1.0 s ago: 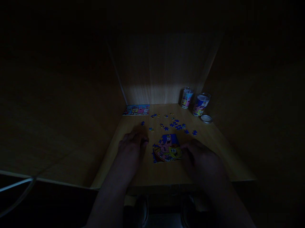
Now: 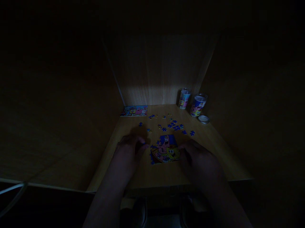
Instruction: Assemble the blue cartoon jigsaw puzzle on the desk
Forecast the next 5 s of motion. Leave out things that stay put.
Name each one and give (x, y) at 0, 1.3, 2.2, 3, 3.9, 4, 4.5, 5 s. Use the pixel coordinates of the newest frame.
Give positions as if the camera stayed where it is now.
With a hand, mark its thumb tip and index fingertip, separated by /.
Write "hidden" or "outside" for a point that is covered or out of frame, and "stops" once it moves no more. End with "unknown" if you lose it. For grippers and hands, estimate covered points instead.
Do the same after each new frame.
blue jigsaw piece: (144, 144) (156, 144) (155, 144) (155, 145) (155, 145) (155, 145) (156, 145) (159, 147)
left hand: (146, 145)/(145, 146) (150, 144)/(158, 143) (151, 144)/(157, 144) (145, 147)/(155, 140) (147, 151)/(160, 148) (147, 151)/(160, 148) (146, 146)/(154, 141) (154, 146)/(159, 145)
right hand: (184, 151)/(179, 151) (184, 151)/(180, 151) (184, 151)/(180, 152) (184, 151)/(180, 152) (181, 158)/(168, 150) (180, 159)/(167, 152) (179, 159)/(168, 157) (171, 160)/(162, 152)

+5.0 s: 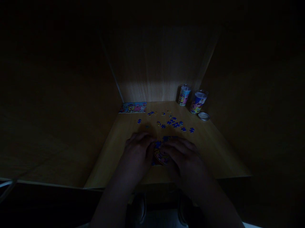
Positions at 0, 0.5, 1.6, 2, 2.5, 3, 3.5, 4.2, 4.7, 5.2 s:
blue jigsaw piece: (158, 144) (158, 144) (156, 146) (153, 141) (156, 142) (154, 140) (153, 139) (153, 140) (153, 140) (150, 141)
left hand: (153, 143)/(158, 142) (151, 143)/(158, 143) (153, 142)/(156, 145) (151, 139)/(153, 142) (154, 140)/(156, 145) (155, 143)/(159, 143) (151, 140)/(154, 138) (151, 141)/(153, 141) (151, 140)/(153, 141) (146, 140)/(148, 143)
right hand: (170, 157)/(161, 149) (165, 157)/(159, 147) (165, 160)/(157, 158) (165, 160)/(157, 156) (165, 161)/(154, 146) (167, 160)/(155, 143) (165, 161)/(155, 149) (174, 149)/(166, 145) (171, 150)/(165, 148) (169, 151)/(164, 148)

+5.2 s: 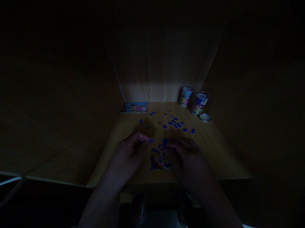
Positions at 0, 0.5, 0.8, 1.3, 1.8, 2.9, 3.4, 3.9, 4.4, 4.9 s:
blue jigsaw piece: (151, 141) (153, 145) stops
blue jigsaw piece: hidden hidden hidden hidden hidden hidden (132, 142) (133, 142) (128, 137) hidden
left hand: (148, 140)/(150, 143) (151, 143)/(156, 145) (153, 144)/(157, 147) (153, 144)/(157, 147) (152, 144)/(157, 147) (147, 145)/(154, 148) (120, 144)/(126, 138) (132, 143)/(133, 143) (124, 143)/(130, 136) unknown
right hand: (171, 151)/(166, 148) (170, 152)/(166, 149) (170, 151)/(165, 149) (164, 162)/(156, 161) (164, 162)/(155, 161) (166, 161)/(156, 159) (199, 144)/(197, 131) (194, 145)/(189, 133) stops

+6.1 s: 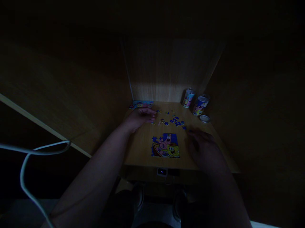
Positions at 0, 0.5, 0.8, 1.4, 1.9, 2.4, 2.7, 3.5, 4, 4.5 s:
blue jigsaw piece: (156, 112) (162, 124) (161, 122) (160, 122) (162, 134) (159, 137) stops
left hand: (155, 116)/(156, 114) (162, 128)/(164, 128) (162, 123)/(163, 126) (160, 124)/(160, 123) (160, 136)/(163, 133) (159, 140)/(159, 138) (159, 139)/(160, 137) (158, 140)/(161, 138) (146, 108)/(150, 110) (151, 112)/(152, 113)
right hand: (189, 140)/(187, 133) (189, 140)/(186, 133) (189, 140)/(186, 133) (189, 140)/(187, 134) (178, 147)/(169, 145) (177, 147)/(169, 144) (177, 148)/(169, 144) (177, 147)/(169, 144) (186, 139)/(182, 132) (189, 138)/(186, 134)

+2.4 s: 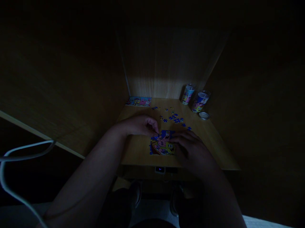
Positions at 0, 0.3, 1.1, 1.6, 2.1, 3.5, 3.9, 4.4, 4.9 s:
blue jigsaw piece: hidden hidden hidden hidden hidden (172, 125) (170, 127) (163, 131) (163, 132)
left hand: (157, 138)/(157, 135) (157, 137)/(158, 135) (156, 138)/(159, 136) (144, 105)/(147, 106) (149, 108)/(150, 110) (171, 123)/(172, 124) (170, 127)/(170, 126) (160, 132)/(162, 132) (161, 131)/(163, 132)
right hand: (176, 145)/(168, 142) (176, 146)/(167, 142) (176, 145)/(168, 142) (185, 137)/(182, 130) (189, 135)/(185, 131) (188, 134)/(186, 132) (178, 144)/(168, 146) stops

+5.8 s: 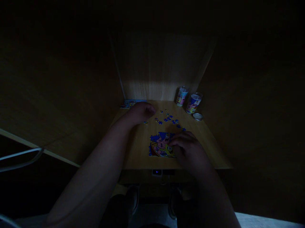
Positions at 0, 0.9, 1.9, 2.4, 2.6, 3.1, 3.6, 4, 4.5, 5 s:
blue jigsaw piece: hidden hidden hidden (126, 130) (126, 130) (134, 130) (155, 128) (155, 128) (155, 128) (158, 133)
left hand: (154, 113)/(155, 114) (160, 121)/(164, 120) (151, 111)/(154, 109) unknown

